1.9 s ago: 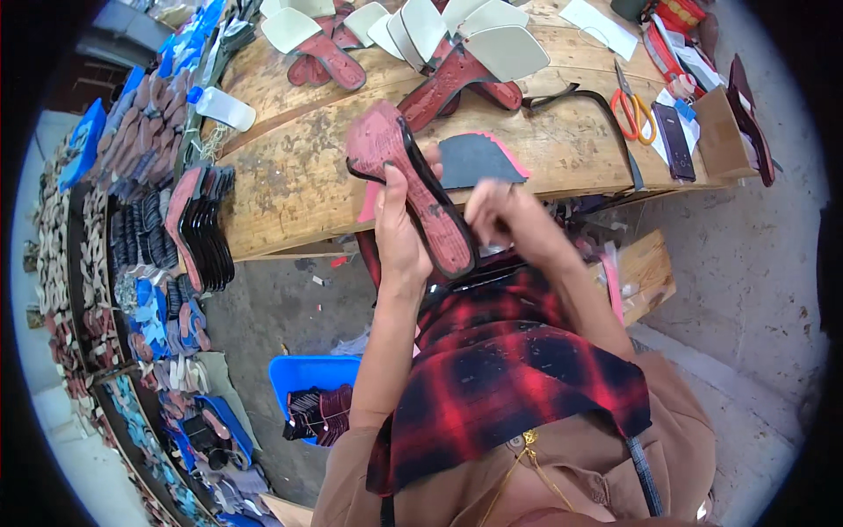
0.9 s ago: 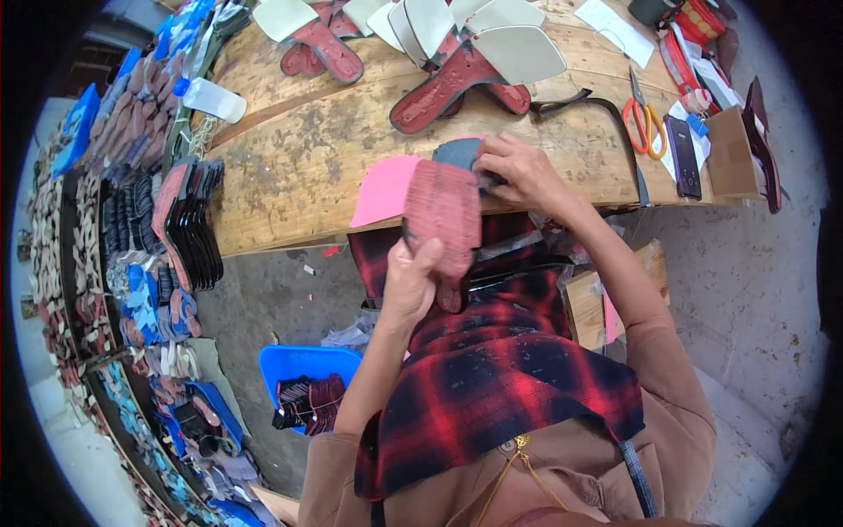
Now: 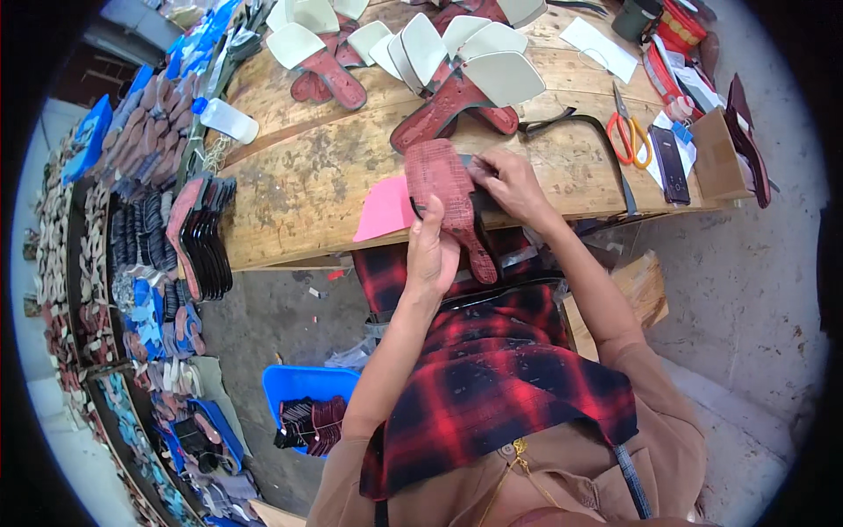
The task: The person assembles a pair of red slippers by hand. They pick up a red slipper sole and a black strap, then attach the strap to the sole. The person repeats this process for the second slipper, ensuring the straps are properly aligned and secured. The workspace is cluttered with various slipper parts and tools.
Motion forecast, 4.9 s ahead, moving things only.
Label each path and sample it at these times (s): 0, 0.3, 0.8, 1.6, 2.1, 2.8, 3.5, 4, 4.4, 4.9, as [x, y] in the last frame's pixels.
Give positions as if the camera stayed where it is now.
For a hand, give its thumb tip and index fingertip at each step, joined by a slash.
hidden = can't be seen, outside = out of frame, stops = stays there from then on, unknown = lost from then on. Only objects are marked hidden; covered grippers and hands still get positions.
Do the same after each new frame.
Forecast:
red slipper sole with black edging: [448, 204] [453, 210] [493, 240] [487, 214] [454, 222] [470, 253] [465, 269] [292, 174] [269, 192] [269, 192]
red slipper sole with white pad: [458, 95] [458, 95] [458, 95] [458, 95] [458, 95] [458, 95] [458, 95] [458, 95] [458, 95] [472, 50]
long black strap: [599, 126] [599, 126] [599, 126] [599, 126] [599, 126] [599, 126] [599, 126] [567, 117] [588, 144] [605, 216]
dark leather toe cover: [477, 182] [485, 162] [462, 177] [537, 110] [479, 247] [457, 214] [465, 220] [316, 152] [288, 157] [288, 157]
small black thread snips: hidden [516, 146] [487, 153] [608, 188] [535, 224] [529, 225] [520, 222] hidden hidden hidden
left hand: [429, 198]/[443, 184] [445, 198]/[449, 184] [499, 259]/[482, 239] [493, 239]/[476, 209] [468, 259]/[471, 250] [460, 273]/[465, 260] [470, 266]/[467, 243] [320, 220]/[292, 207] [421, 132]/[389, 92] [460, 53]/[451, 48]
right hand: [475, 171]/[481, 168] [492, 149]/[490, 155] [477, 165]/[478, 167] [583, 147]/[579, 137] [503, 221]/[502, 234] [506, 212]/[497, 223] [498, 220]/[498, 241] [580, 108]/[583, 111] [619, 131]/[622, 132] [616, 209]/[610, 204]

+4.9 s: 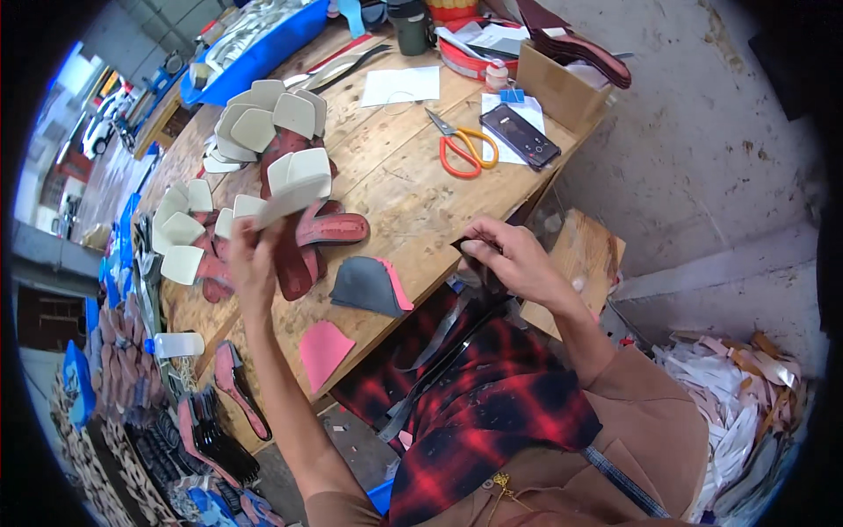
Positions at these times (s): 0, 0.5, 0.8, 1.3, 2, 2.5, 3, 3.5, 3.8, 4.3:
red slipper sole with white pad: [283, 207] [390, 337] [391, 347] [387, 322] [356, 382] [272, 390] [375, 298] [416, 181] [465, 160] [465, 166]
long black strap: [472, 253] [390, 316] [390, 323] [392, 302] [384, 330] [381, 71] [410, 82] [421, 113] [418, 161] [430, 155]
small black thread snips: hidden [400, 272] [403, 281] [417, 289] [436, 299] hidden hidden hidden hidden hidden
left hand: [275, 220]/[269, 219] [379, 317]/[380, 308] [385, 326]/[380, 316] [388, 308]/[377, 299] [333, 408]/[306, 346] [328, 447]/[299, 393] [364, 351]/[427, 308] [441, 201]/[458, 196] [498, 177]/[486, 180] [480, 153]/[483, 173]
right hand: [469, 246]/[466, 242] [382, 281]/[381, 281] [382, 290]/[386, 292] [385, 284]/[390, 284] [436, 323]/[427, 317] [348, 17]/[349, 36] [371, 34]/[373, 55] [344, 24]/[339, 47] [469, 56]/[460, 58] [505, 230]/[504, 241]

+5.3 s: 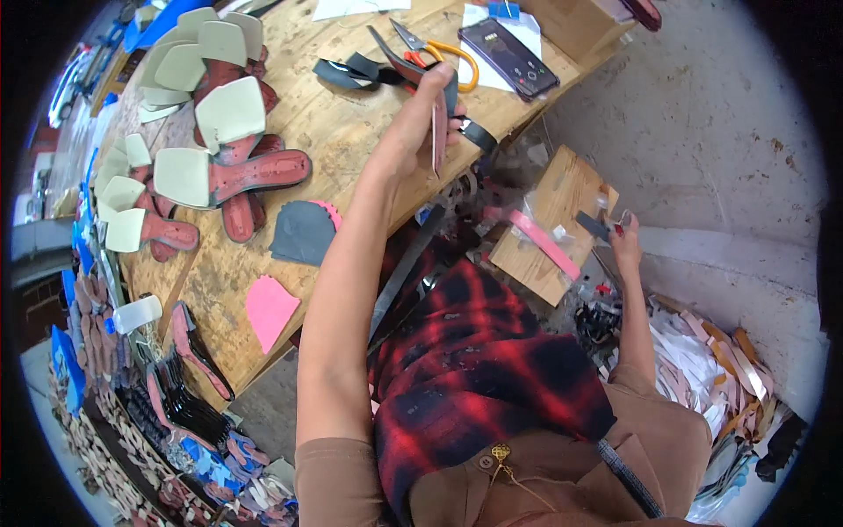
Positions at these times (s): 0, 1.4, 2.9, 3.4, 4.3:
red slipper sole with white pad: [424, 82] [404, 302] [395, 292] [428, 311] [142, 455]
long black strap: [371, 74] [377, 208] [384, 209] [394, 234] [343, 235]
small black thread snips: [624, 220] hidden [459, 258] hidden hidden
left hand: [446, 67]/[448, 89] [389, 382]/[376, 292] [431, 321]/[404, 261] [416, 312]/[416, 314] unknown
right hand: [617, 226]/[623, 219] [419, 257]/[412, 247] [433, 184]/[409, 211] [438, 182]/[416, 225] [402, 252]/[408, 240]

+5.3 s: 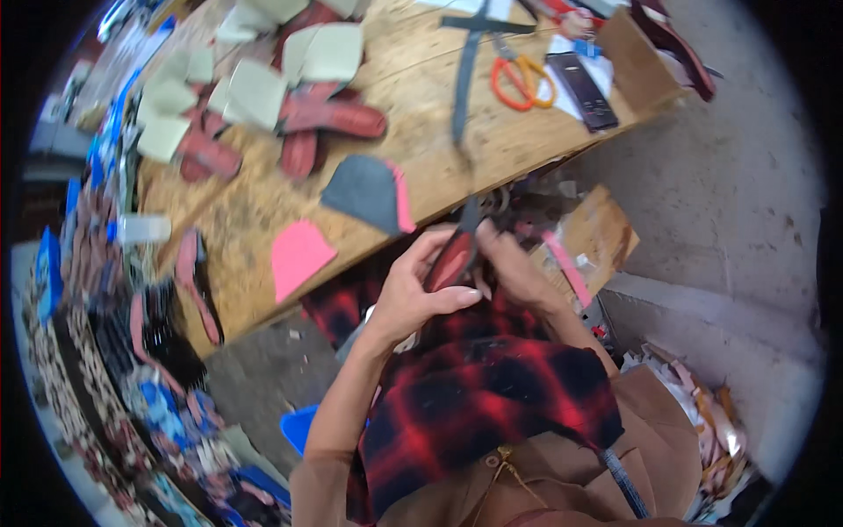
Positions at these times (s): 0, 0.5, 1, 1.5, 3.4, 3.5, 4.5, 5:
red slipper sole with white pad: [441, 270] [348, 308] [366, 190] [403, 249] [458, 234] [460, 224] [446, 240] [417, 258]
long black strap: [464, 119] [457, 95] [478, 60] [462, 103] [470, 96] [472, 86] [445, 126] [442, 98]
small black thread snips: hidden [531, 189] hidden hidden hidden [506, 246] [496, 242] [481, 221]
left hand: [476, 297]/[461, 233] [408, 311]/[370, 241] [398, 144]/[352, 120] [359, 150]/[351, 135] [455, 282]/[435, 218] [460, 274]/[437, 206] [445, 293]/[427, 210] [416, 310]/[409, 224]
right hand: [482, 223]/[445, 253] [502, 158]/[464, 180] [393, 133]/[382, 121] [430, 216]/[409, 207] [468, 261]/[472, 197] [465, 259]/[466, 191] [481, 196]/[460, 220] [444, 192]/[440, 196]

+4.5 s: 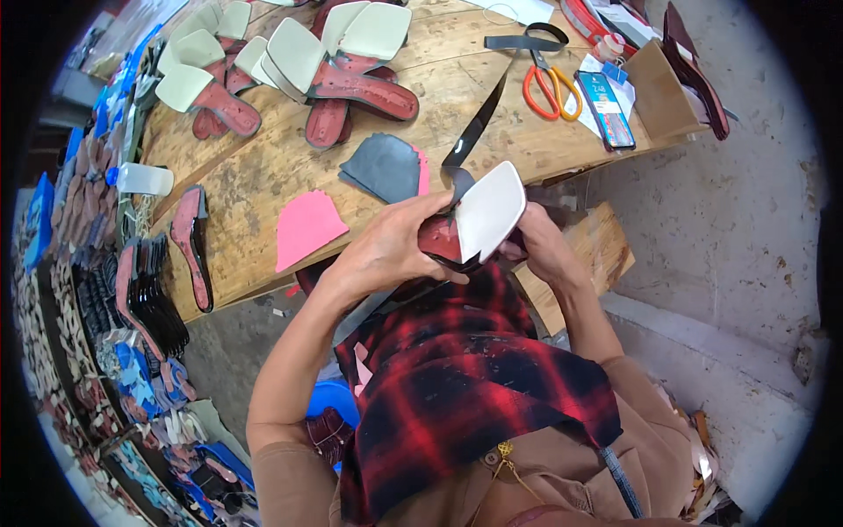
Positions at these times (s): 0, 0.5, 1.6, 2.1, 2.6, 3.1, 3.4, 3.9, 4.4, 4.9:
red slipper sole with white pad: [468, 231] [439, 244] [418, 243] [312, 177] [330, 215] [302, 245] [275, 267] [415, 267] [437, 268] [427, 247]
long black strap: [481, 121] [484, 95] [492, 85] stops
dark leather toe cover: [383, 167] [383, 167] [383, 167] [383, 167] [383, 167] [383, 167] [360, 170] [384, 178] [379, 176] [472, 90]
small black thread snips: [515, 241] [505, 218] hidden hidden hidden hidden hidden hidden hidden hidden
left hand: [460, 282]/[453, 198] [427, 296]/[433, 209] [394, 209]/[398, 221] [266, 156]/[294, 155] [320, 181]/[360, 161] [272, 218]/[304, 181] [273, 262]/[292, 232] [421, 315]/[410, 282] [444, 290]/[421, 271] [431, 257]/[410, 237]
right hand: [509, 194]/[483, 214] [476, 183]/[470, 187] [453, 183]/[434, 176] [389, 253]/[392, 250] [358, 176]/[366, 200] [329, 235]/[335, 242] [380, 193]/[388, 173] [423, 200]/[419, 179] [405, 197]/[414, 175] [507, 90]/[504, 89]

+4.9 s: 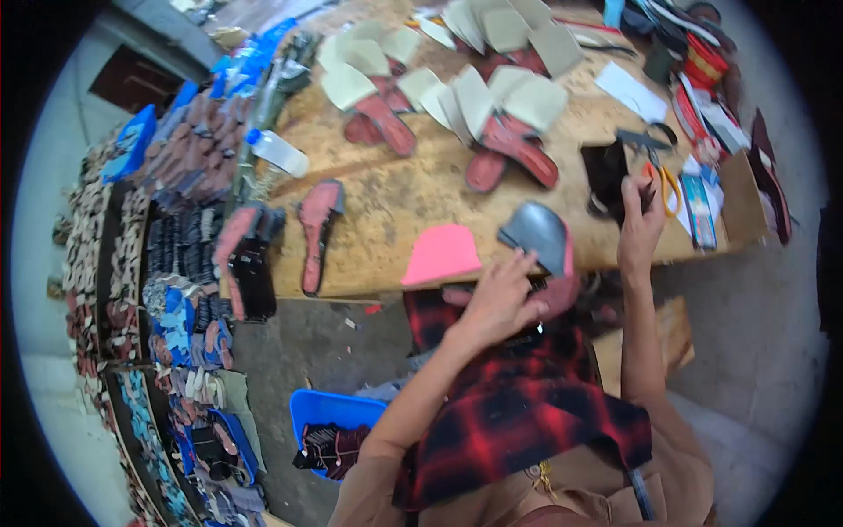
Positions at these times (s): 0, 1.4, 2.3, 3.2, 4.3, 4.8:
red slipper sole with white pad: [540, 300] [520, 304] [388, 238] [317, 225] stops
red slipper sole with white pad: [501, 133] [501, 133] [501, 133] [501, 133] [491, 142] [457, 128]
long black strap: [641, 140] [641, 140] [608, 192] [618, 167] [628, 161] [630, 162]
dark leather toe cover: [605, 178] [511, 263] [415, 206] [339, 193] stops
small black thread snips: hidden [570, 304] [659, 229] [659, 234] hidden hidden
left hand: [538, 311]/[524, 289] [507, 322]/[512, 312] [408, 282]/[374, 258] [466, 141]/[444, 129] [460, 127]/[458, 124] [408, 131]/[393, 111]
right hand: [630, 183]/[627, 182] [554, 272]/[544, 288] [655, 230]/[657, 215] [640, 232]/[638, 221] [535, 143]/[533, 142] [544, 137]/[543, 135]

